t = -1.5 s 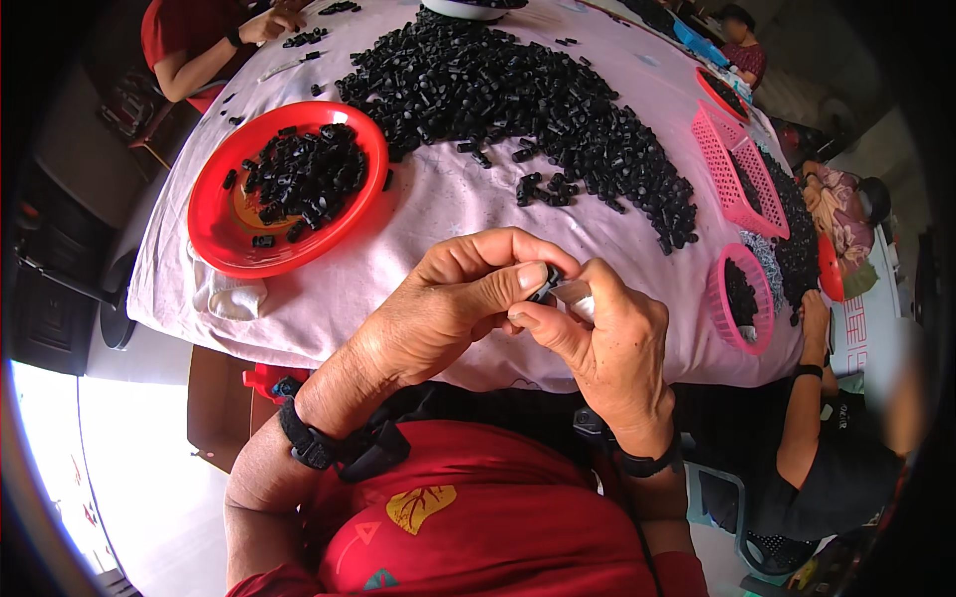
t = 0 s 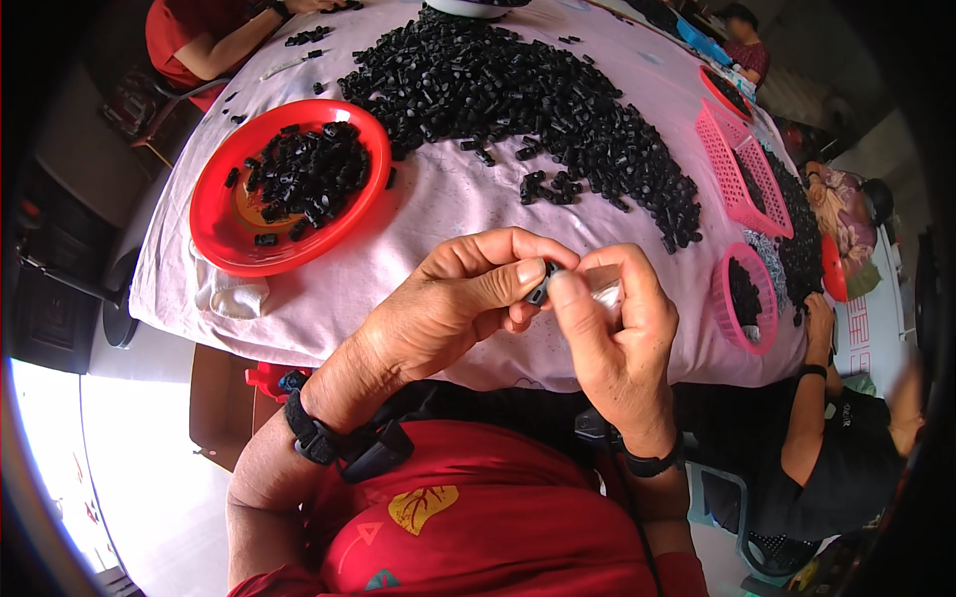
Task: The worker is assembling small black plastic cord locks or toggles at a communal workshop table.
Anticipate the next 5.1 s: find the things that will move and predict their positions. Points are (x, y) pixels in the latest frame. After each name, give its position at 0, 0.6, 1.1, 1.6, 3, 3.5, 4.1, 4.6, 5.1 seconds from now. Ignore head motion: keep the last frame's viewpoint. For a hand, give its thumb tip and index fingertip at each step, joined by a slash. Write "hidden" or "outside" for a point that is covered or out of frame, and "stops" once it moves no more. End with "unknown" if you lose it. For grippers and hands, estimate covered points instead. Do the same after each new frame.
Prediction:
small blade with white-wrapped handle: (605, 290) (591, 290) (582, 299) (577, 301) (652, 230) (593, 287) (609, 304) (620, 290) (609, 294)
small black plastic cord lock: (541, 284) (538, 277) (544, 284) (544, 284) (564, 271) (548, 262) (555, 276) stops
left hand: (537, 265)/(568, 262) (528, 257)/(564, 256) (537, 264)/(571, 267) (535, 266)/(567, 270) (554, 270)/(566, 261) (530, 246)/(565, 247) (534, 260)/(566, 261) (540, 248)/(557, 249) (547, 261)/(562, 262)
right hand: (564, 281)/(580, 273) (537, 300)/(575, 286) (514, 319)/(568, 293) (511, 317)/(568, 297) (645, 240)/(628, 210) (533, 294)/(577, 291) (532, 310)/(572, 287) (567, 291)/(570, 276) (556, 298)/(562, 285)

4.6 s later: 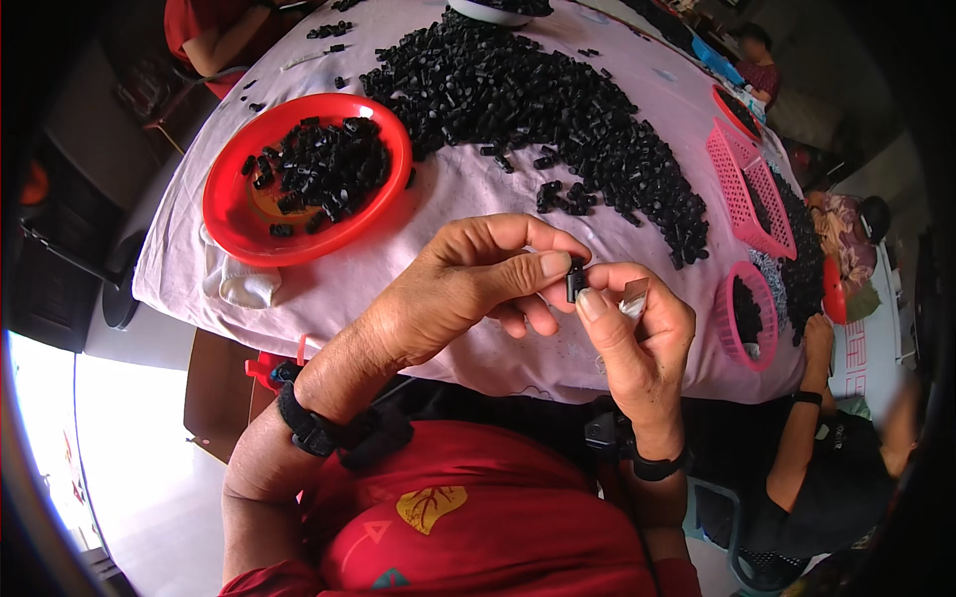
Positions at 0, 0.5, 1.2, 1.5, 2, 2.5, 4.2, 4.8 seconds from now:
small blade with white-wrapped handle: (633, 300) (623, 303) (608, 303) (605, 305) (603, 304) (602, 307) (621, 322) (612, 303)
left hand: (560, 256)/(575, 257) (567, 268)/(579, 270) (566, 271)/(591, 275) (566, 273)/(594, 278) (564, 275)/(589, 278) (560, 277)/(588, 279) (552, 259)/(578, 252) (553, 270)/(584, 270)
right hand: (583, 298)/(586, 284) (572, 305)/(578, 292) (546, 319)/(587, 299) (544, 316)/(584, 297) (542, 319)/(585, 298) (538, 322)/(591, 301) (574, 309)/(594, 282) (547, 314)/(594, 298)

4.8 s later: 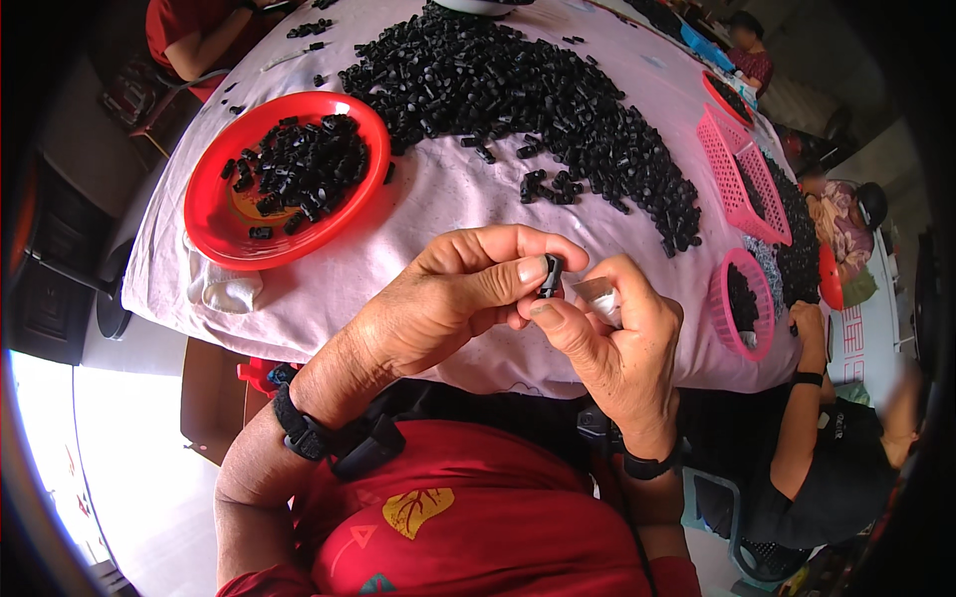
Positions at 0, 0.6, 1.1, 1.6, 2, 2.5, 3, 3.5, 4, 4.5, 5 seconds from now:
small blade with white-wrapped handle: (599, 297) (585, 298) (584, 299) (572, 302) (585, 298) (576, 301) (639, 291) (642, 299) (639, 296) (649, 287) (629, 289)
small black plastic cord lock: (550, 276) (551, 284) (552, 284) (554, 279) (556, 283) (554, 275) (556, 296) (554, 298) (542, 269) hidden hidden
small black plastic cord lock: hidden hidden hidden hidden hidden hidden (530, 191) (530, 191) (530, 191) (530, 191) (531, 215)
left hand: (534, 264)/(570, 262) (542, 268)/(575, 264) (544, 268)/(575, 268) (545, 266)/(572, 265) (547, 266)/(575, 260) (539, 266)/(569, 263) (548, 275)/(571, 268) (544, 275)/(570, 270) (526, 247)/(548, 247) (269, 120)/(314, 117) (524, 198)/(523, 180)
right hand: (529, 311)/(581, 292) (517, 317)/(572, 292) (516, 316)/(569, 291) (512, 312)/(560, 295) (521, 313)/(569, 291) (515, 310)/(563, 293) (584, 273)/(584, 272) (592, 277)/(583, 278) (590, 272)/(590, 276) (602, 255)/(606, 259) (589, 260)/(597, 261)

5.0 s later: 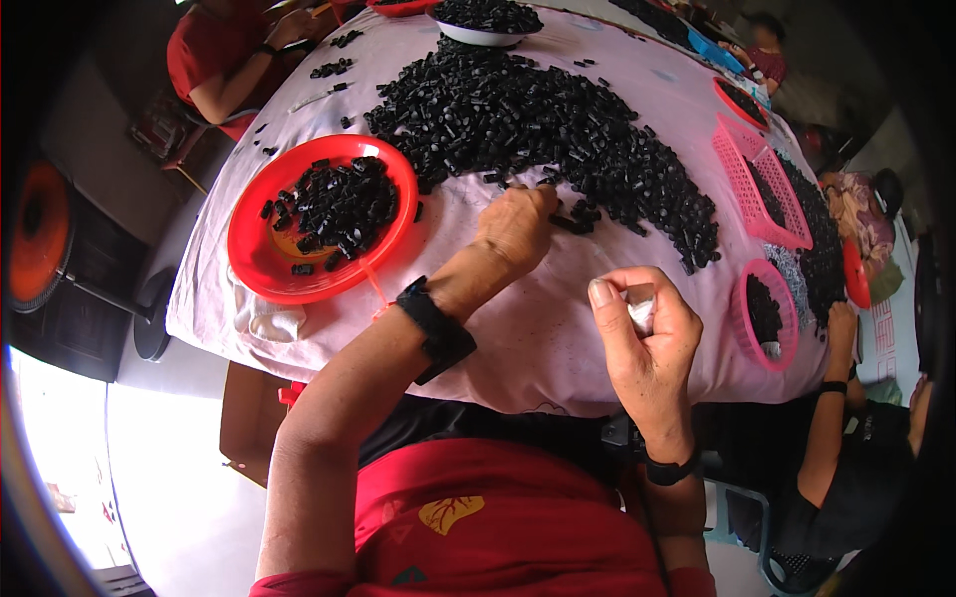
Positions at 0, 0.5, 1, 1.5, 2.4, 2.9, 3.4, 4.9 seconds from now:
small blade with white-wrapped handle: (639, 309) (599, 309) (615, 324) (646, 306) (648, 321) (648, 325) (629, 334) (600, 321)
small black plastic cord lock: (547, 247) (548, 270) (568, 290) (573, 300) (570, 292) (574, 304) stops
left hand: (546, 226)/(545, 209) (531, 263)/(562, 253) (543, 277)/(567, 271) (547, 274)/(563, 293) (569, 309)/(569, 275) (549, 287)/(566, 286) (547, 297)/(575, 293) (555, 300)/(573, 296)
right hand: (600, 285)/(609, 285) (542, 322)/(584, 307) (565, 314)/(585, 293) (597, 297)/(593, 301) (592, 303)/(596, 292) (591, 310)/(593, 285) (564, 331)/(598, 311) (538, 339)/(597, 324)

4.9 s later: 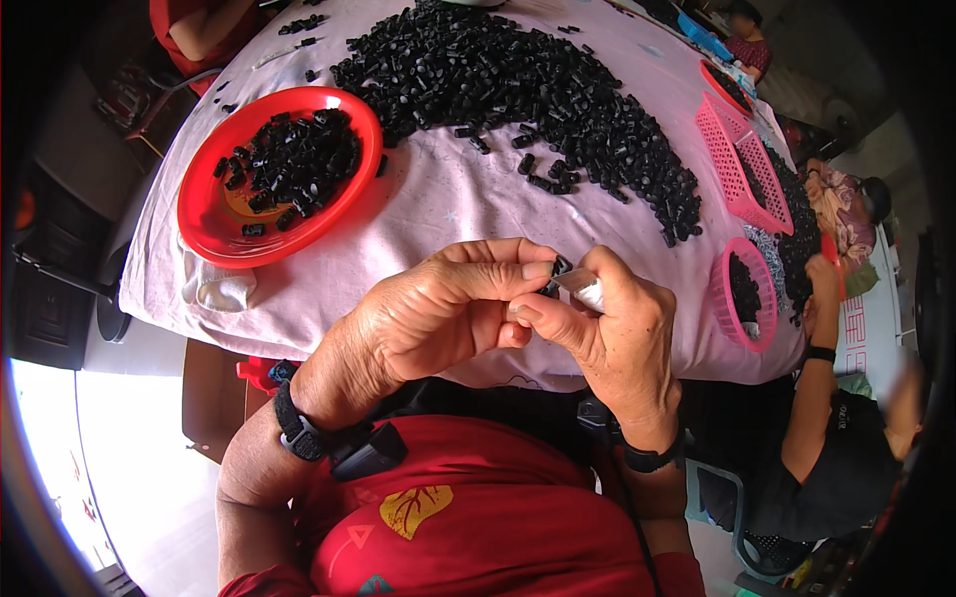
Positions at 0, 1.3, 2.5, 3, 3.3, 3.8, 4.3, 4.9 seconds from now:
small blade with white-wrapped handle: (584, 290) (630, 302) (587, 288) (583, 290) (580, 291) (579, 292) (588, 293) (588, 290)
small black plastic cord lock: (556, 276) (562, 251) (550, 276) (549, 278) (549, 279) (549, 280) (546, 278) (544, 273)
left hand: (535, 264)/(553, 260) (523, 234)/(557, 238) (537, 261)/(565, 265) (538, 263)/(563, 263) (537, 264)/(560, 265) (535, 263)/(557, 265) (541, 251)/(560, 263) (537, 248)/(558, 258)
right hand: (515, 308)/(579, 293) (569, 281)/(590, 255) (513, 313)/(578, 292) (510, 314)/(575, 284) (507, 315)/(571, 290) (507, 314)/(569, 289) (513, 320)/(579, 293) (515, 312)/(588, 290)

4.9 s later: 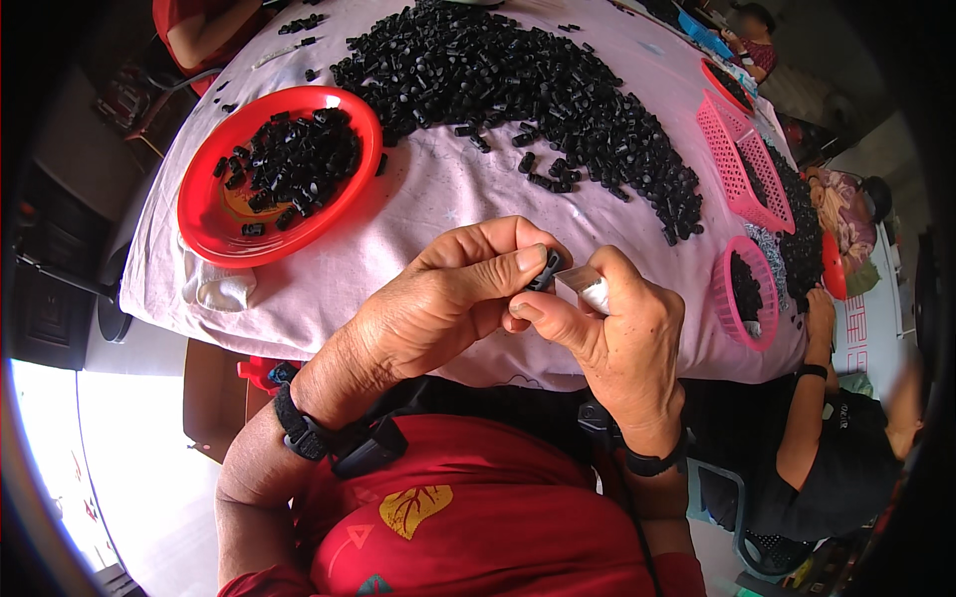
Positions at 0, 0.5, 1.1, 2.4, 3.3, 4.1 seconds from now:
small blade with white-wrapped handle: (589, 288) (585, 288) (588, 289) (598, 302) (572, 366) (587, 288)
right hand: (515, 310)/(588, 288) (522, 305)/(584, 294) (519, 307)/(582, 293) (548, 288)/(560, 241) (539, 295)/(554, 274) (511, 318)/(579, 296)

